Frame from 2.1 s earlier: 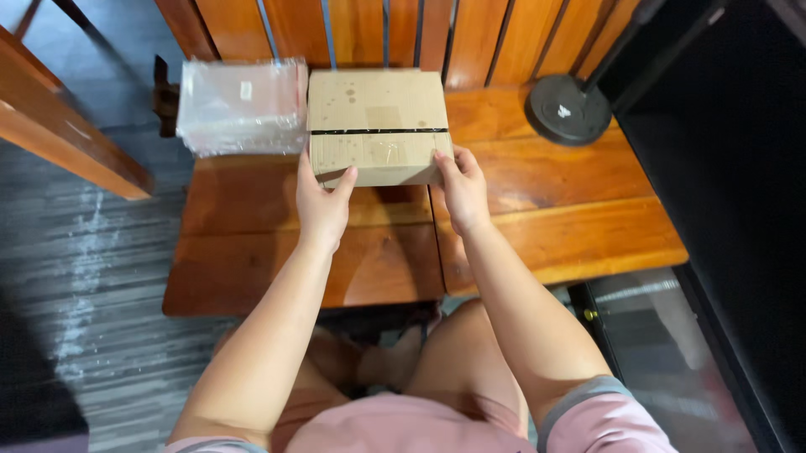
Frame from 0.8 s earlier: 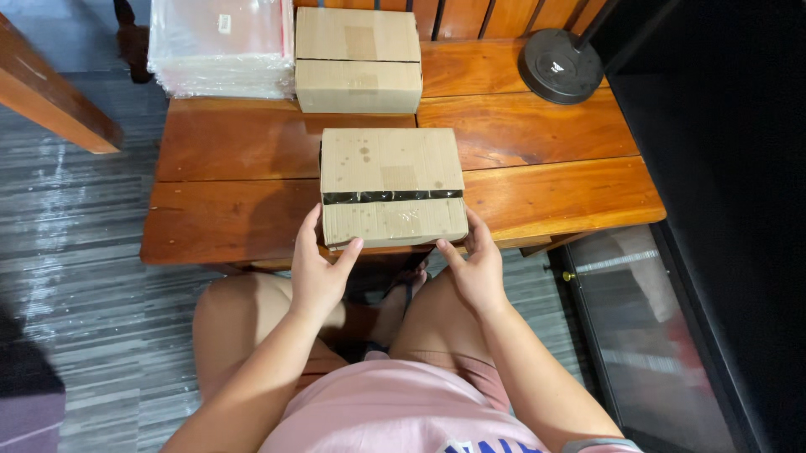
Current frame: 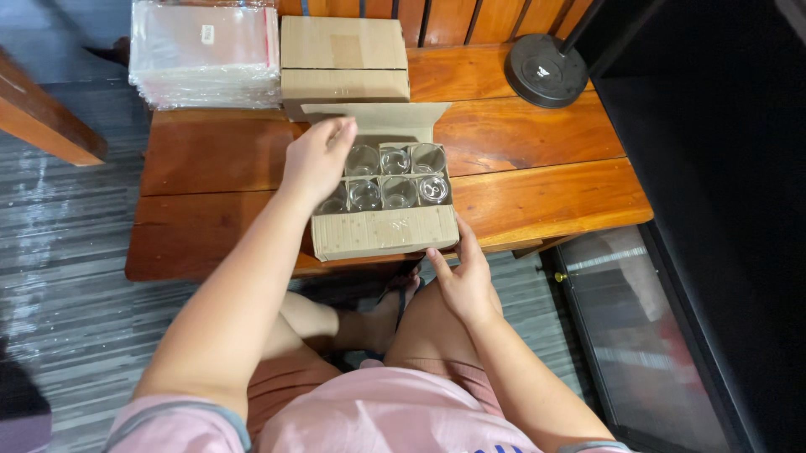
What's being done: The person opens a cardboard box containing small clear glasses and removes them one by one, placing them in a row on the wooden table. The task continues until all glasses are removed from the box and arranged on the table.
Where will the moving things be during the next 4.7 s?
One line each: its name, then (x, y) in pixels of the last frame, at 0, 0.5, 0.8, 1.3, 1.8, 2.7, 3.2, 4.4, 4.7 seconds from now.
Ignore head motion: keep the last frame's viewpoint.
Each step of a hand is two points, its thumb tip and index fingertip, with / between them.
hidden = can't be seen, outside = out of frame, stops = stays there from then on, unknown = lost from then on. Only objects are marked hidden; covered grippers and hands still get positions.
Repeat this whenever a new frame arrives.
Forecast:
left hand: (359, 127)/(354, 124) (399, 105)/(358, 133) (431, 107)/(381, 117) (385, 149)/(376, 136) (341, 261)/(312, 231) (302, 228)/(311, 227) (328, 305)/(318, 286) (374, 268)/(372, 259) (415, 233)/(415, 218)
right hand: (428, 249)/(457, 212) (429, 248)/(458, 213) (432, 249)/(460, 214) (442, 245)/(461, 216) (439, 239)/(459, 213) (473, 216)/(458, 208) (462, 291)/(469, 274) (465, 243)/(471, 234) (460, 234)/(454, 209)

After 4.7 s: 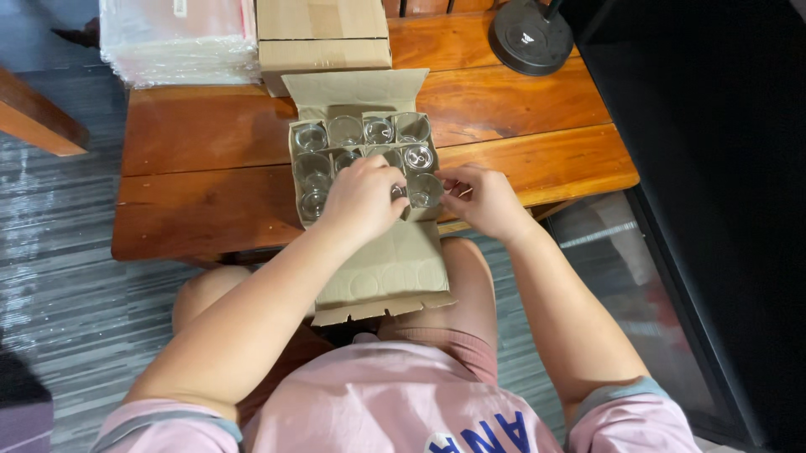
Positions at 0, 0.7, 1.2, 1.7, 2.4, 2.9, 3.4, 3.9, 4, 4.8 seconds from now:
small clear glass: (424, 191) (426, 189) (424, 189) (464, 155) (574, 116) (583, 79) (587, 70) stops
left hand: (401, 202)/(401, 187) (413, 206)/(406, 184) (416, 204)/(408, 179) (469, 172)/(454, 133) (575, 124)/(570, 98) (578, 101)/(566, 82) (585, 100)/(580, 77) (579, 82)/(575, 69) (575, 74)/(580, 61) (379, 198)/(382, 181)
right hand: (446, 201)/(440, 177) (438, 211)/(433, 175) (432, 212)/(433, 175) (469, 174)/(480, 135) (555, 134)/(596, 101) (568, 85)/(605, 63) (572, 79)/(607, 58) (593, 94)/(620, 82) (589, 100)/(608, 90) (406, 204)/(411, 174)

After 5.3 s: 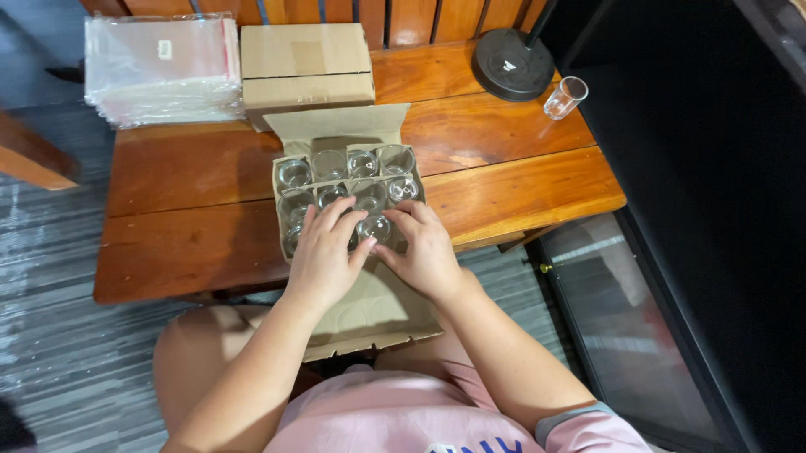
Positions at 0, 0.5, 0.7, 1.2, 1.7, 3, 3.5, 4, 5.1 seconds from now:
small clear glass: (373, 229) (375, 227) (374, 226) (374, 227) (374, 226) (376, 228) (376, 228) (391, 218) (496, 167)
left hand: (372, 238)/(365, 214) (373, 236)/(362, 217) (373, 236)/(361, 216) (373, 236)/(362, 215) (373, 236)/(361, 215) (362, 231)/(363, 215) (363, 231)/(364, 215) (361, 215)/(380, 199) (499, 171)/(469, 160)
right hand: (377, 249)/(385, 213) (379, 247)/(386, 211) (379, 246)/(384, 212) (379, 246)/(386, 211) (379, 247)/(387, 211) (370, 251)/(386, 212) (371, 252)/(385, 213) (373, 244)/(395, 203) (480, 190)/(520, 162)

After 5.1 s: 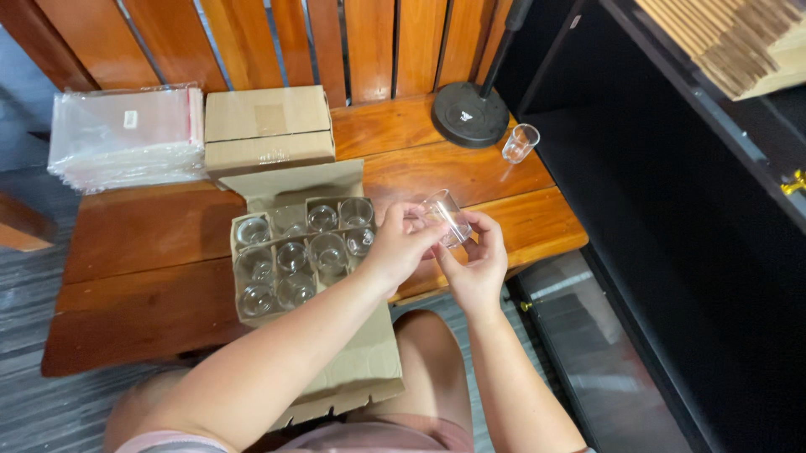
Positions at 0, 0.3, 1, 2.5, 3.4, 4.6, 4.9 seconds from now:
small clear glass: (446, 219) (462, 196) (493, 152) (494, 144) stops
left hand: (449, 223)/(423, 211) (470, 209)/(446, 187) (497, 164)/(486, 145) (481, 174)/(473, 158) (284, 303)/(288, 272) (291, 299)/(287, 270) (292, 298)/(289, 269)
right hand: (431, 243)/(467, 214) (455, 213)/(482, 195) (488, 160)/(506, 153) (483, 169)/(496, 162) (328, 288)/(322, 269) (313, 301)/(310, 267) (312, 300)/(310, 267)

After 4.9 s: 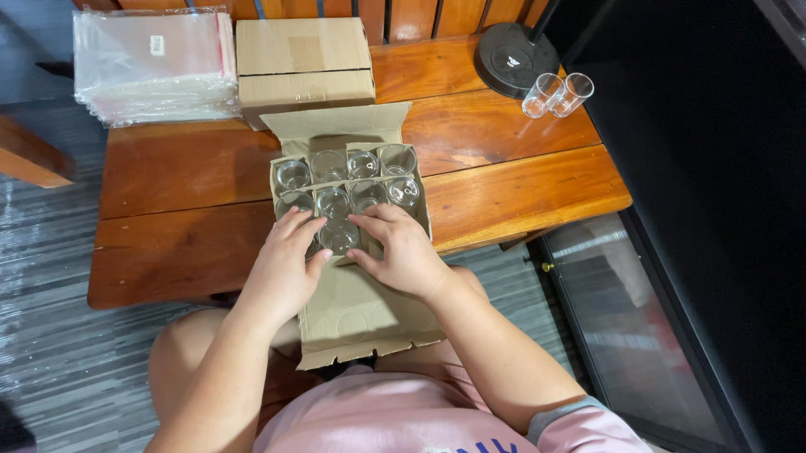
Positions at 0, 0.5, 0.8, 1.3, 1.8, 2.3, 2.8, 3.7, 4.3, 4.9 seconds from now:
small clear glass: (338, 235) (338, 237) (339, 237) (338, 236) (339, 236) (339, 226) (357, 212) (475, 163) (514, 118) (515, 94)
left hand: (329, 251)/(324, 221) (330, 251)/(323, 222) (330, 250)/(323, 221) (322, 253)/(322, 224) (323, 255)/(322, 222) (332, 245)/(323, 211) (354, 233)/(338, 190) (472, 187)/(456, 140) (517, 135)/(501, 110) (518, 106)/(499, 93)
right hand: (352, 253)/(350, 219) (353, 251)/(351, 219) (353, 252)/(351, 219) (357, 249)/(353, 220) (351, 255)/(352, 220) (349, 248)/(354, 207) (362, 236)/(367, 185) (453, 185)/(490, 147) (500, 136)/(531, 109) (511, 105)/(530, 94)

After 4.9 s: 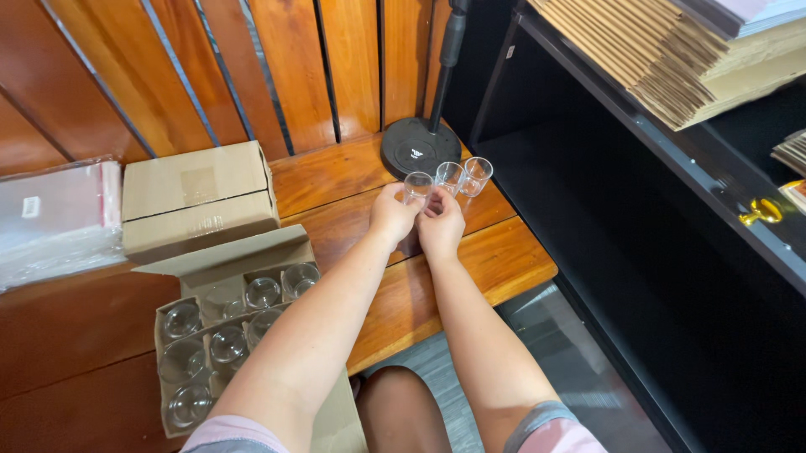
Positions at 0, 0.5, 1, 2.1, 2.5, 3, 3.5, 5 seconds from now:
left hand: (425, 199)/(407, 187) (429, 195)/(410, 186) (430, 196)/(410, 185) (181, 367)/(177, 352) (164, 423)/(164, 393) (172, 426)/(168, 390) (177, 424)/(172, 390) (176, 421)/(165, 391)
right hand: (415, 202)/(432, 188) (421, 201)/(436, 190) (421, 199)/(435, 190) (303, 315)/(307, 300) (222, 392)/(204, 370) (203, 415)/(195, 382) stops

